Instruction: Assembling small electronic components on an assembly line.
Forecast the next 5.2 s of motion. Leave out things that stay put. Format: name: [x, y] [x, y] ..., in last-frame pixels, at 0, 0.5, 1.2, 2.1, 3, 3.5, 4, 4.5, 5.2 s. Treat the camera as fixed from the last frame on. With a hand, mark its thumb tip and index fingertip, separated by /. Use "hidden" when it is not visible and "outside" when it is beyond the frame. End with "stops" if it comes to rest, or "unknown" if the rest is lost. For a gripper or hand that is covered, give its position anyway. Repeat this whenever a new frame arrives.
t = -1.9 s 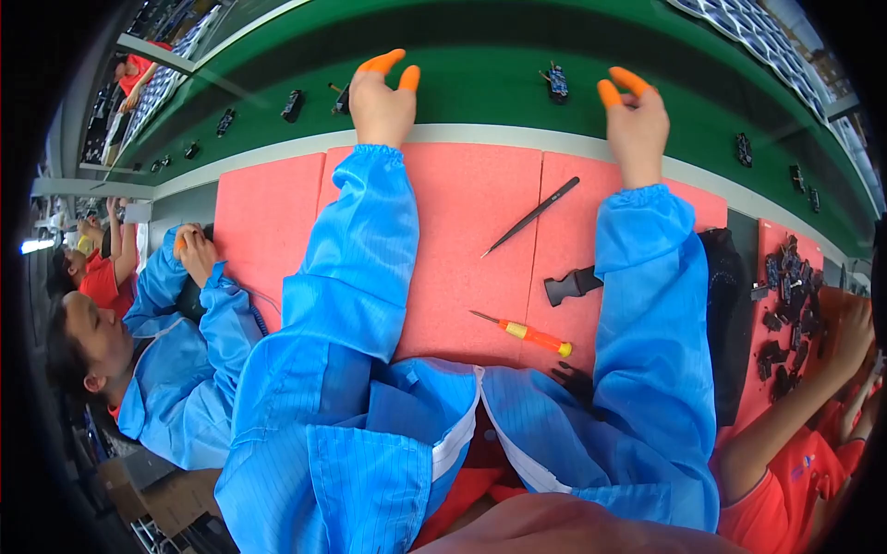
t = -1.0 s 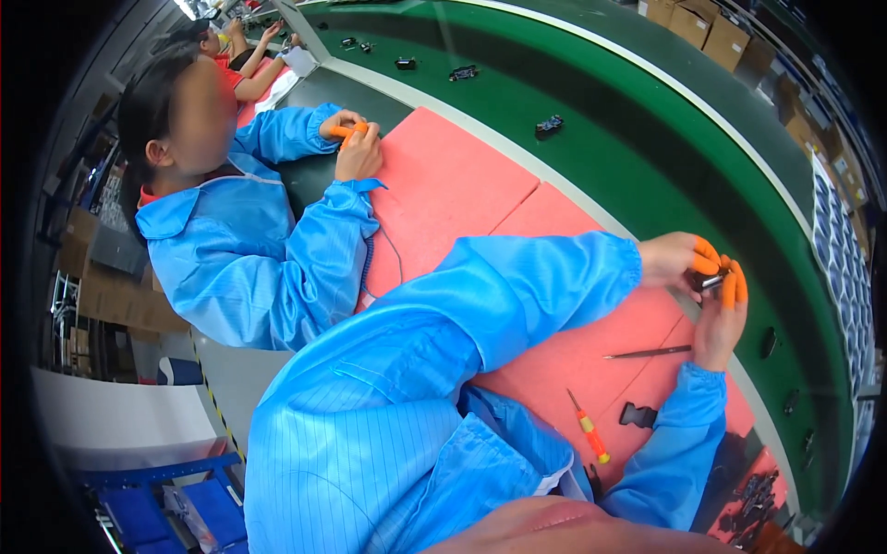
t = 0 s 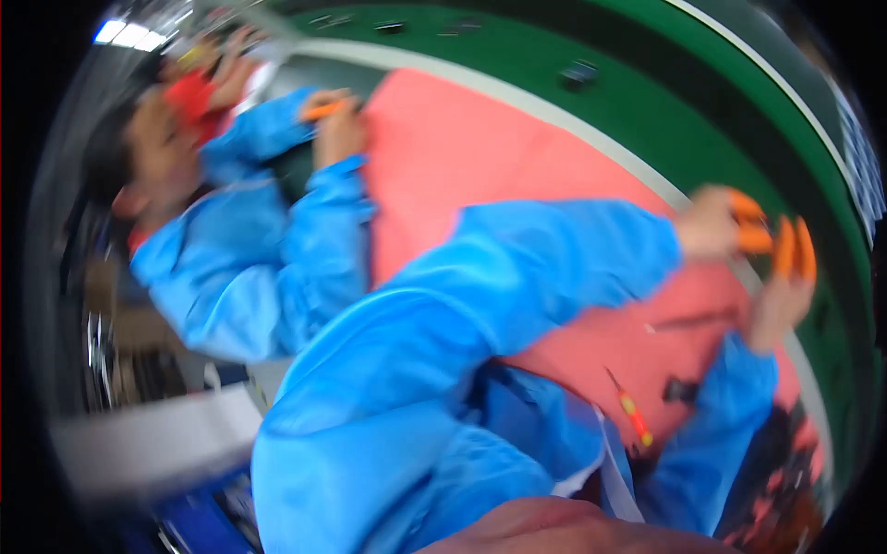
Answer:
small black module with blue circuit board: [769, 235] [759, 237] [757, 225] [760, 232] [750, 227] [757, 224] [764, 222] [771, 226] [776, 236]
left hand: [763, 241]/[760, 226] [750, 250]/[758, 214] [743, 239]/[757, 204] [737, 235]/[760, 210] [744, 249]/[761, 195] [742, 242]/[752, 186] [745, 238]/[759, 190] [747, 242]/[760, 195] [747, 254]/[773, 215]
right hand: [785, 240]/[794, 224] [767, 241]/[777, 227] [764, 233]/[775, 214] [762, 238]/[771, 216] [748, 231]/[758, 218] [756, 233]/[769, 226] [759, 235]/[769, 219] stops

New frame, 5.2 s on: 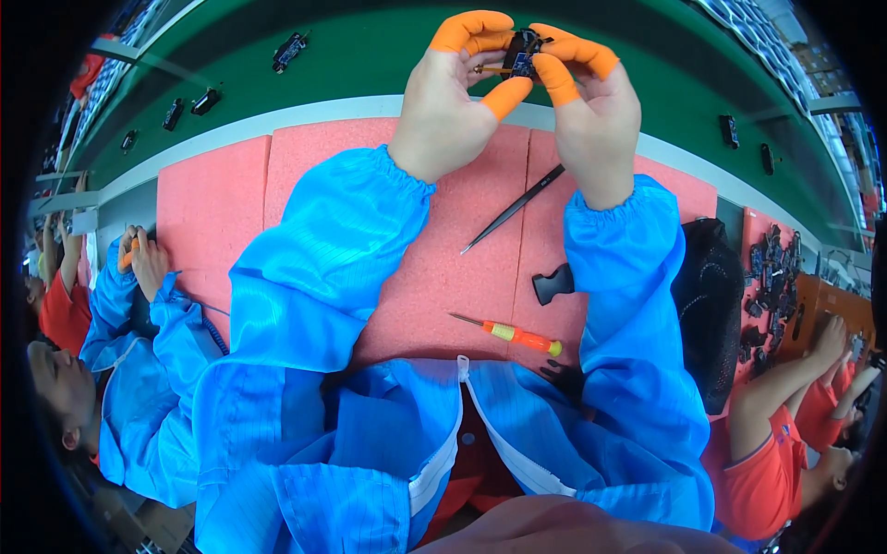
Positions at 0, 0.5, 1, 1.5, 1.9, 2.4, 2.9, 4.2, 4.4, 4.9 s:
small black module with blue circuit board: [521, 54] [535, 70] [540, 72] [621, 94] [682, 119] stops
small black module with blue circuit board: [422, 42] [422, 42] [422, 42] [422, 42] [422, 42] [422, 42] [422, 42] [630, 75] [632, 74] [732, 123]
small black module with blue circuit board: [288, 51] [288, 51] [288, 51] [370, 25] [406, 18] [462, 35] [481, 38] [506, 67] [502, 66] [518, 62]
left hand: [534, 100]/[521, 37] [521, 95]/[510, 33] [535, 99]/[505, 29] [404, 32]/[385, 7] [402, 36]/[388, 6] [457, 51]/[447, 17] [470, 54]/[466, 24] [484, 62]/[495, 43] [486, 63]/[499, 42] [512, 84]/[514, 50]
right hand: [537, 67]/[545, 42] [544, 61]/[551, 31] [559, 63]/[556, 36] [654, 90]/[661, 79] [595, 57]/[603, 36] [571, 63]/[587, 48] [637, 62]/[647, 51] [631, 81]/[637, 69] [637, 83]/[643, 72] [535, 75]/[546, 63]

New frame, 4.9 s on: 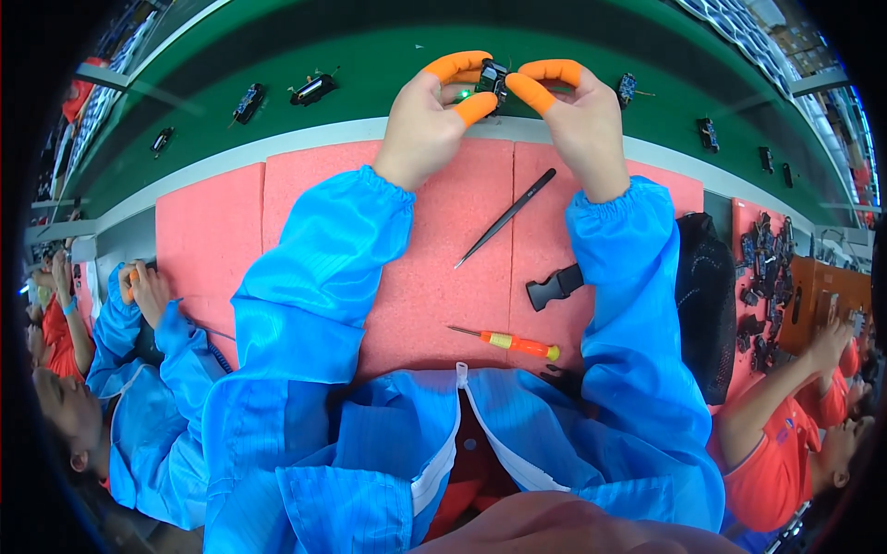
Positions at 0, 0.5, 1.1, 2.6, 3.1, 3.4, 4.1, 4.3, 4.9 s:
small black module with blue circuit board: [492, 82] [501, 93] [498, 78] [501, 89] [492, 86] [499, 80] [501, 88] [569, 86] [627, 92]
small black module with blue circuit board: [313, 89] [313, 89] [313, 89] [313, 89] [313, 89] [313, 89] [313, 89] [313, 89] [494, 81]
left hand: [491, 101]/[490, 67] [494, 94]/[503, 69] [500, 94]/[493, 56] [500, 102]/[497, 73] [505, 108]/[494, 64] [508, 107]/[496, 62] [512, 111]/[503, 69] [468, 77]/[450, 44] [445, 70]/[437, 43]
right hand: [512, 90]/[522, 77] [514, 85]/[519, 64] [513, 86]/[516, 70] [510, 90]/[519, 64] [514, 91]/[522, 72] [516, 92]/[525, 77] [518, 85]/[517, 61] [585, 69]/[583, 56] [497, 81]/[506, 57]

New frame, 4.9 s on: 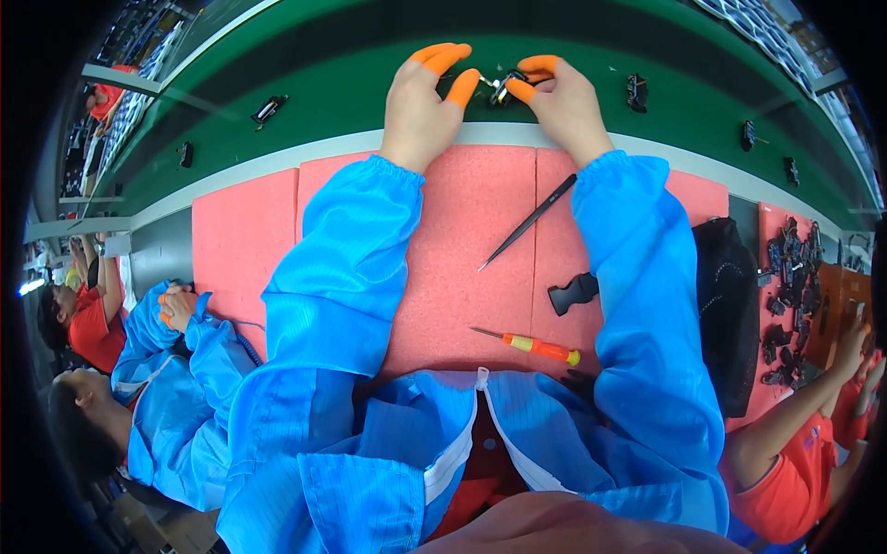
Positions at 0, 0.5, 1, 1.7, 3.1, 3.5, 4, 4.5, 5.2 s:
small black module with blue circuit board: [510, 87] [502, 85] [493, 73] [486, 69] [463, 76] [484, 81] [475, 81] [486, 85] [497, 88]
left hand: [467, 78]/[458, 52] [505, 89]/[508, 63] [513, 95]/[501, 54] [514, 103]/[502, 55] [503, 84]/[491, 44] [515, 100]/[512, 67] [505, 96]/[504, 57] [516, 104]/[518, 62] [500, 82]/[516, 65]
right hand: [520, 87]/[528, 63] [530, 74]/[530, 46] [514, 85]/[515, 59] [527, 80]/[533, 66] [522, 91]/[533, 53] [530, 79]/[534, 62] [527, 83]/[531, 59] [533, 86]/[530, 54] [556, 66]/[529, 51]

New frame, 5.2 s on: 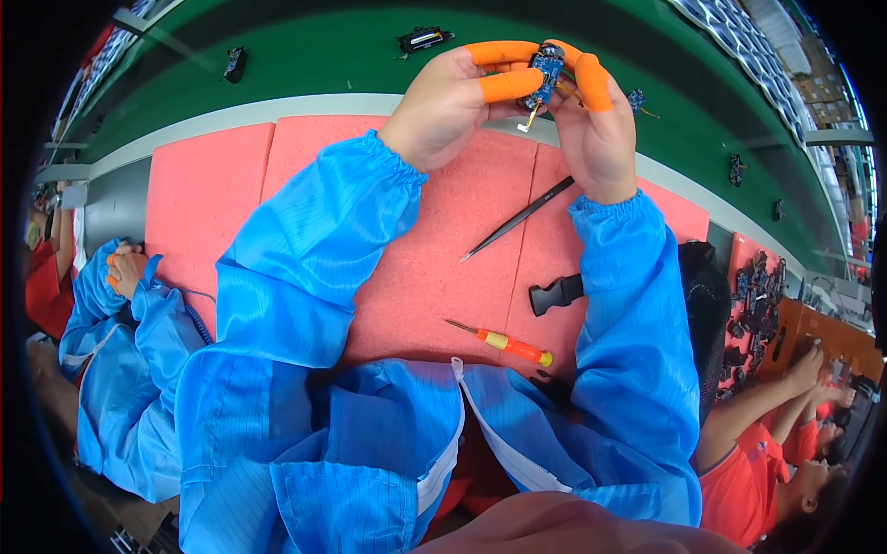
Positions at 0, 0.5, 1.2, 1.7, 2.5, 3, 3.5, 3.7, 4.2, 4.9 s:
small black module with blue circuit board: [542, 75] [542, 76] [600, 105] [598, 90] [630, 102] [665, 117] stops
small black module with blue circuit board: [423, 40] [423, 40] [423, 40] [503, 44] [556, 57] [554, 53] [543, 55] [546, 47] [542, 76] [508, 37]
left hand: [526, 69]/[541, 55] [527, 73]/[539, 54] [395, 20]/outside [490, 52]/[495, 30] [537, 73]/[538, 43] [538, 75]/[533, 39] [540, 77]/[537, 40] [544, 72]/[544, 37] [548, 93]/[549, 64] [520, 58]/[520, 20]
right hand: [586, 67]/[560, 45] [583, 68]/[554, 45] [620, 82]/[628, 70] [576, 91]/[591, 71] [558, 68]/[565, 47] [558, 72]/[569, 52] [561, 74]/[572, 57] [565, 71]/[575, 51] [581, 86]/[592, 54] [542, 77]/[553, 50]

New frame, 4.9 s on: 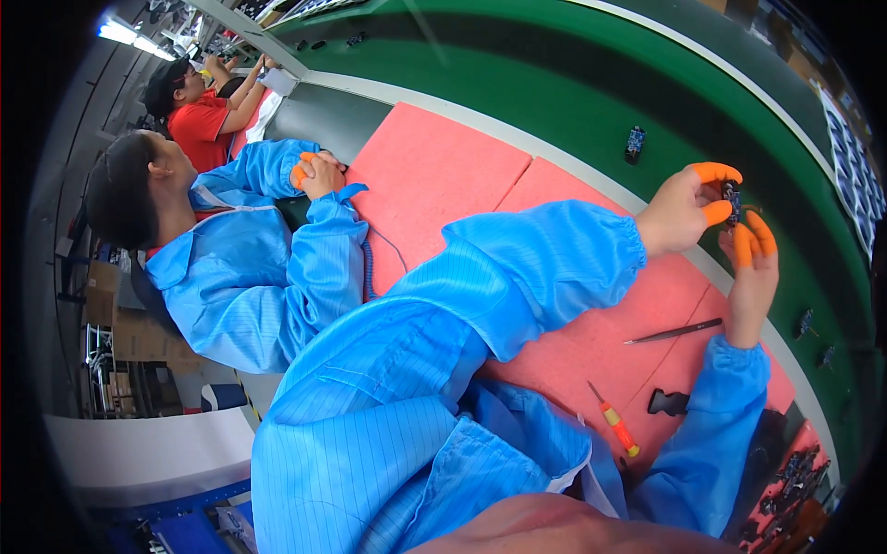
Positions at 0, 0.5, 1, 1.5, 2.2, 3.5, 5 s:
small black module with blue circuit board: [730, 202] [728, 222] [747, 244] [739, 221] [739, 223] [768, 256] [805, 280]
left hand: [723, 213]/[733, 182] [723, 241]/[733, 209] [738, 263]/[744, 246] [730, 242]/[736, 217] [723, 243]/[739, 215] [687, 171]/[691, 155] outside
right hand: [730, 232]/[743, 213] [743, 238]/[756, 216] [759, 243]/[775, 230] [745, 236]/[754, 224] [745, 232]/[762, 212] [770, 247]/[779, 234] [722, 281]/[743, 269]

